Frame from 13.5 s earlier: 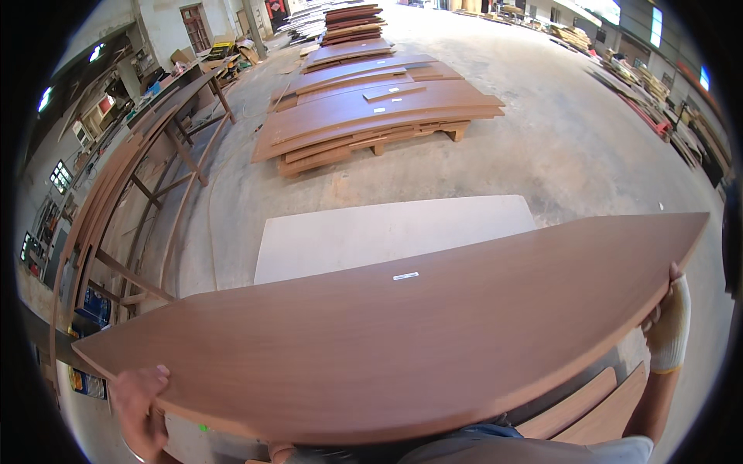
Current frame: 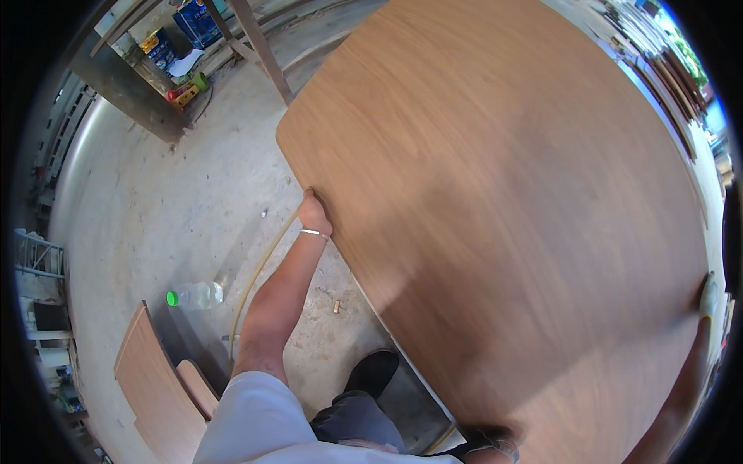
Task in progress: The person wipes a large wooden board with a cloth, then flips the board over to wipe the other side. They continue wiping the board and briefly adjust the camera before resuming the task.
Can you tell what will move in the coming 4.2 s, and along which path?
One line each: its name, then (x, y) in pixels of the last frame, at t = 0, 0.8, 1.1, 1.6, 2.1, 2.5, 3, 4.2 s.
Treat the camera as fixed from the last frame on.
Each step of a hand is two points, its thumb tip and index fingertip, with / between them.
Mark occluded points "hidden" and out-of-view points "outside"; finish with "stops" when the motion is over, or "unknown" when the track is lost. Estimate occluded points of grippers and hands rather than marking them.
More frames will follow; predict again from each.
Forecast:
large wooden board: (511, 220) (469, 264) (471, 275) (509, 252) (488, 282) (482, 303) (503, 325) (512, 371)
left hand: (306, 187)/(317, 191) (297, 172)/(295, 182) (314, 187)/(312, 200) (410, 299)/(404, 305) (412, 340)/(412, 336) (373, 345)/(378, 336) (353, 341)/(356, 333) (315, 307)/(323, 302)
right hand: (707, 269)/(709, 273) (623, 288)/(627, 285) (601, 315)/(610, 305) (570, 373)/(573, 355) (515, 449)/(517, 443) outside outside outside

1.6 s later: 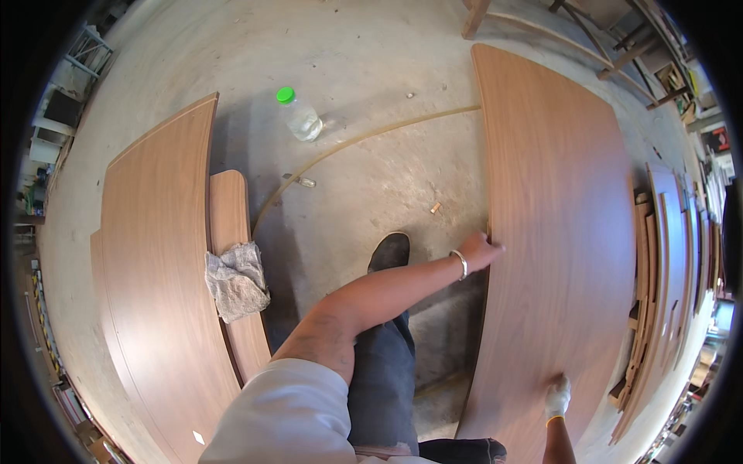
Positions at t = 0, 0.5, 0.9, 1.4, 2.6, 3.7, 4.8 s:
large wooden board: (560, 255) (543, 264) (541, 282) (554, 324) (528, 370) (531, 337) (519, 310)
left hand: (495, 239)/(481, 243) (483, 273)/(479, 271) (450, 260)/(454, 255) (433, 247)/(431, 243) (410, 198)/(412, 199) (375, 249)/(379, 253) (402, 261)/(398, 266)
right hand: (550, 383)/(558, 369) (484, 430)/(487, 425) outside/(453, 453) (451, 459)/(449, 454) (415, 444)/(419, 443) outside (434, 462)/(435, 457)

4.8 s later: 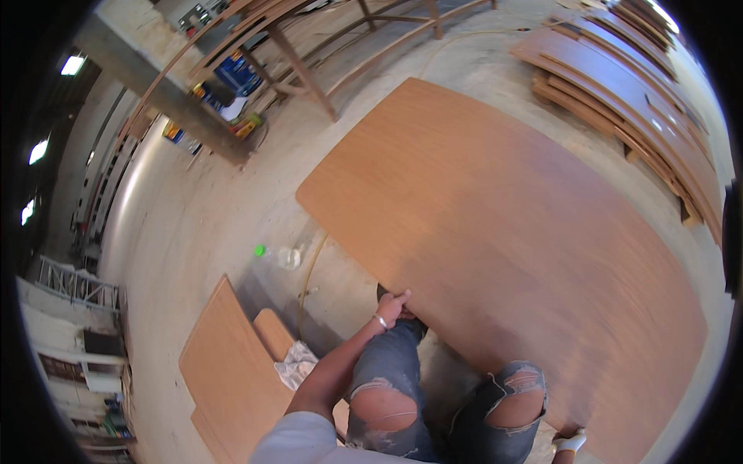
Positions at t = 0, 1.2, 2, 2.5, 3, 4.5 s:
large wooden board: (511, 249) (472, 223) stops
gray wiping cloth: (297, 367) (308, 362) (330, 303) (345, 294) (358, 294) (401, 268)
left hand: (411, 289)/(415, 294) (325, 386)/(313, 371) (310, 314)/(321, 302) (335, 302)/(355, 296) (355, 297)/(383, 300) (336, 296)/(300, 251)
right hand: (585, 426)/(583, 421) (547, 297)/(541, 277) (412, 328)/(399, 320) (413, 283)/(396, 286) (418, 298)/(399, 299) (448, 263)/(449, 263)

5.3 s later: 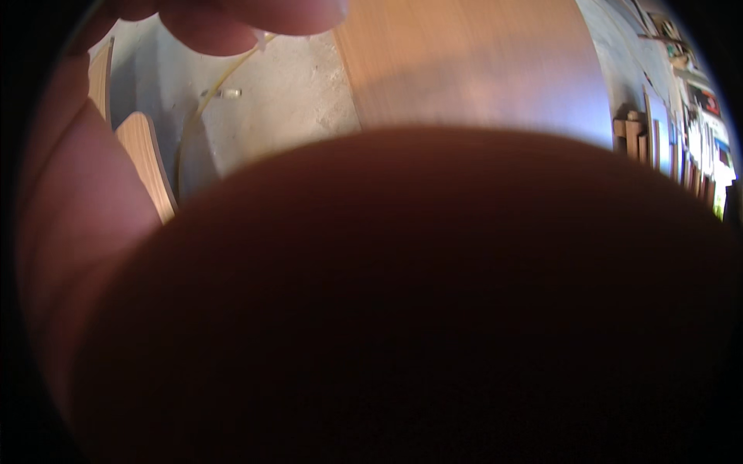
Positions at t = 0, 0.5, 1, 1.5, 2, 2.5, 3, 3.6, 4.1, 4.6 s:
gray wiping cloth: (446, 202) (451, 208) (449, 203) (423, 165) (432, 166) (392, 179) (396, 250) outside outside outside
clear plastic bottle with green cap: (204, 22) (204, 22) (202, 26) (302, 91) (296, 120) (298, 120) (185, 43) (193, 42) stops
left hand: (476, 349)/(597, 330) (133, 26)/(129, 7) (218, 28)/(190, 26) (292, 103)/(314, 70) (293, 132)/(315, 117) (274, 129)/(293, 99) (200, 50)/(183, 44) (279, 127)/(288, 104) (522, 134)/(536, 120) (523, 142)/(535, 130)
right hand: (481, 236)/(468, 214) (493, 229)/(473, 203) (483, 228)/(468, 200) (455, 191)/(427, 160) (469, 193)/(432, 160) (448, 196)/(403, 161) (401, 290)/(396, 267) outside outside outside

